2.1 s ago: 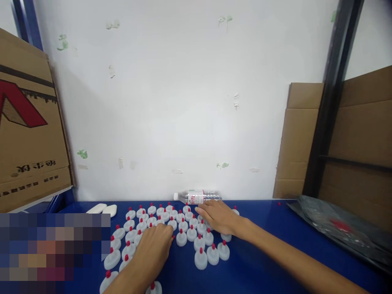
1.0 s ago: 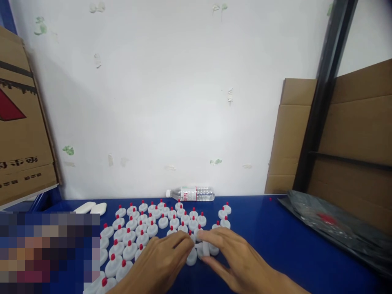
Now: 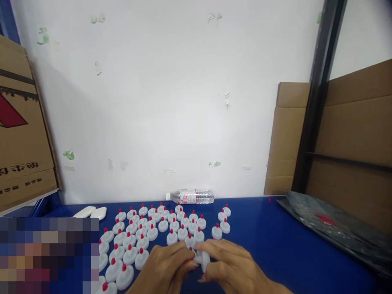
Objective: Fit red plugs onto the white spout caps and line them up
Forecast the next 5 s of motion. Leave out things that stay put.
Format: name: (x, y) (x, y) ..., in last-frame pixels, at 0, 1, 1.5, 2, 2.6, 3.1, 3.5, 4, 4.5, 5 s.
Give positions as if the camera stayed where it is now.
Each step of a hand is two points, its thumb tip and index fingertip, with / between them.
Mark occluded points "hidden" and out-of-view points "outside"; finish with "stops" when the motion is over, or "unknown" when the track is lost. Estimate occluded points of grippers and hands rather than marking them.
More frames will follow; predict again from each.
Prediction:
white spout cap with red plug: (203, 259) (210, 220) (210, 220) (210, 228) (207, 234) (209, 241) (210, 243) (205, 242) stops
white spout cap with red plug: (214, 249) (214, 249) (214, 249) (215, 257) (215, 258) (215, 258) (216, 258) (217, 266) stops
bunch of white spout caps with red plugs: (135, 235) (135, 235) (135, 235) (135, 238) (143, 239) stops
left hand: (192, 256)/(195, 271) (169, 224)/(171, 235) (126, 201)/(125, 200) (139, 203)/(137, 211) (143, 203)/(145, 203) stops
right hand: (212, 272)/(203, 277) (220, 220)/(211, 211) (217, 226)/(211, 214) (214, 236)/(205, 220) (214, 238)/(209, 231) (213, 243)/(208, 239) (214, 241)/(209, 242) (210, 248)/(207, 250) (212, 248)/(204, 249) (212, 251)/(202, 249)

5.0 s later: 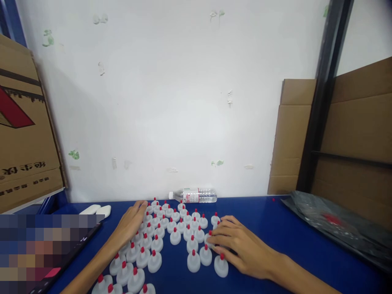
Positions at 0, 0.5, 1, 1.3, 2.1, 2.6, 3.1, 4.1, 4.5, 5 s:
left hand: (144, 201)/(147, 203) (146, 201)/(148, 204) (146, 202)/(150, 205) (147, 202)/(151, 207) (150, 204)/(154, 208) (151, 204)/(155, 208) (139, 195)/(145, 198) (150, 202)/(159, 200) (144, 198)/(153, 194) (147, 200)/(157, 197)
right hand: (215, 249)/(205, 247) (216, 249)/(206, 248) (215, 249)/(205, 247) (216, 249)/(204, 247) (215, 250)/(201, 247) (217, 248)/(205, 247) (219, 228)/(209, 220) (216, 241)/(207, 222) (216, 244)/(206, 225) (215, 243)/(206, 227)

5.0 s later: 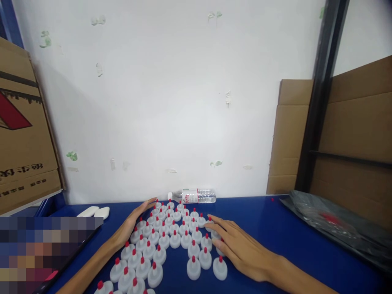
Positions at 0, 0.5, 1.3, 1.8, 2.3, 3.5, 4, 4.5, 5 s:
left hand: (146, 201)/(157, 198) (147, 201)/(157, 197) (148, 200)/(158, 199) (149, 201)/(157, 201) (151, 202)/(159, 203) (153, 203)/(162, 200) (156, 202)/(166, 200) stops

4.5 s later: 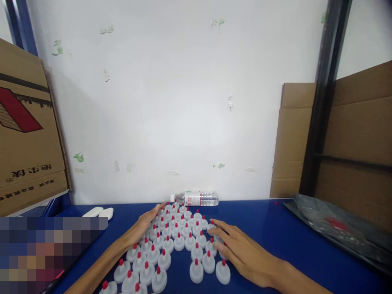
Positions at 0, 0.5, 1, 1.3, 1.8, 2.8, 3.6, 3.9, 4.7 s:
left hand: (160, 204)/(169, 202) (161, 204)/(168, 202) (161, 204)/(169, 202) (160, 204)/(168, 203) (159, 203)/(168, 201) (141, 217)/(149, 215) (133, 223)/(150, 197) (134, 221)/(152, 196) (135, 220)/(151, 198)
right hand: (218, 247)/(208, 233) (219, 247)/(208, 233) (218, 247)/(208, 233) (218, 246)/(208, 233) (218, 246)/(209, 233) (225, 225)/(228, 239) (223, 231)/(225, 237) stops

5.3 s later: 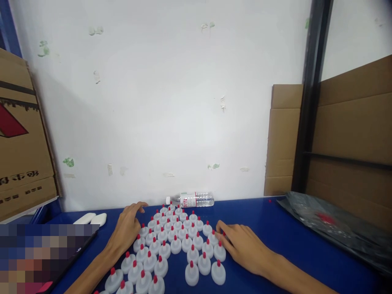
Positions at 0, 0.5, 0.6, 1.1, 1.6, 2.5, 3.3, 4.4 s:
white spout cap with red plug: (218, 274) (218, 274) (218, 274) (218, 274) (218, 274) (218, 274) (218, 274) (219, 264)
bunch of white spout caps with red plugs: (156, 248) (156, 248) (156, 248) (156, 248) (156, 248) (154, 239) stops
left hand: (133, 222)/(147, 207) (140, 209)/(146, 212) (140, 210)/(145, 211) (183, 269)/(194, 254) (215, 286)/(220, 279) (188, 255)/(206, 256) (199, 266)/(210, 258) outside/(234, 286)

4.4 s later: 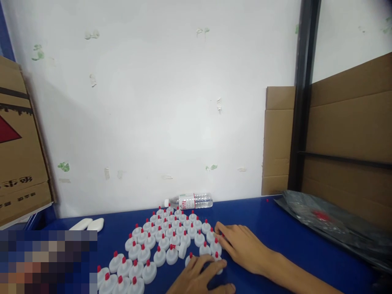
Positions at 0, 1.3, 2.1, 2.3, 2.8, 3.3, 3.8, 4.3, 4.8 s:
white spout cap with red plug: (218, 265) (221, 240) (222, 285) (223, 283) (221, 284) (221, 279) (229, 231) (228, 214) (234, 219)
left hand: outside/(234, 287) (209, 288)/(216, 264) (216, 279)/(208, 282) (218, 283)/(208, 283) (219, 280)/(208, 284) (222, 290)/(208, 286) (216, 287)/outside (208, 272)/(214, 283) (219, 287)/(215, 288)
right hand: (218, 236)/(219, 241) (219, 236)/(222, 238) (212, 291)/(219, 278) (212, 292)/(221, 279) (212, 293)/(220, 279) (213, 291)/(219, 273) (220, 230)/(226, 234) (226, 213)/(229, 217) (228, 221)/(230, 223)

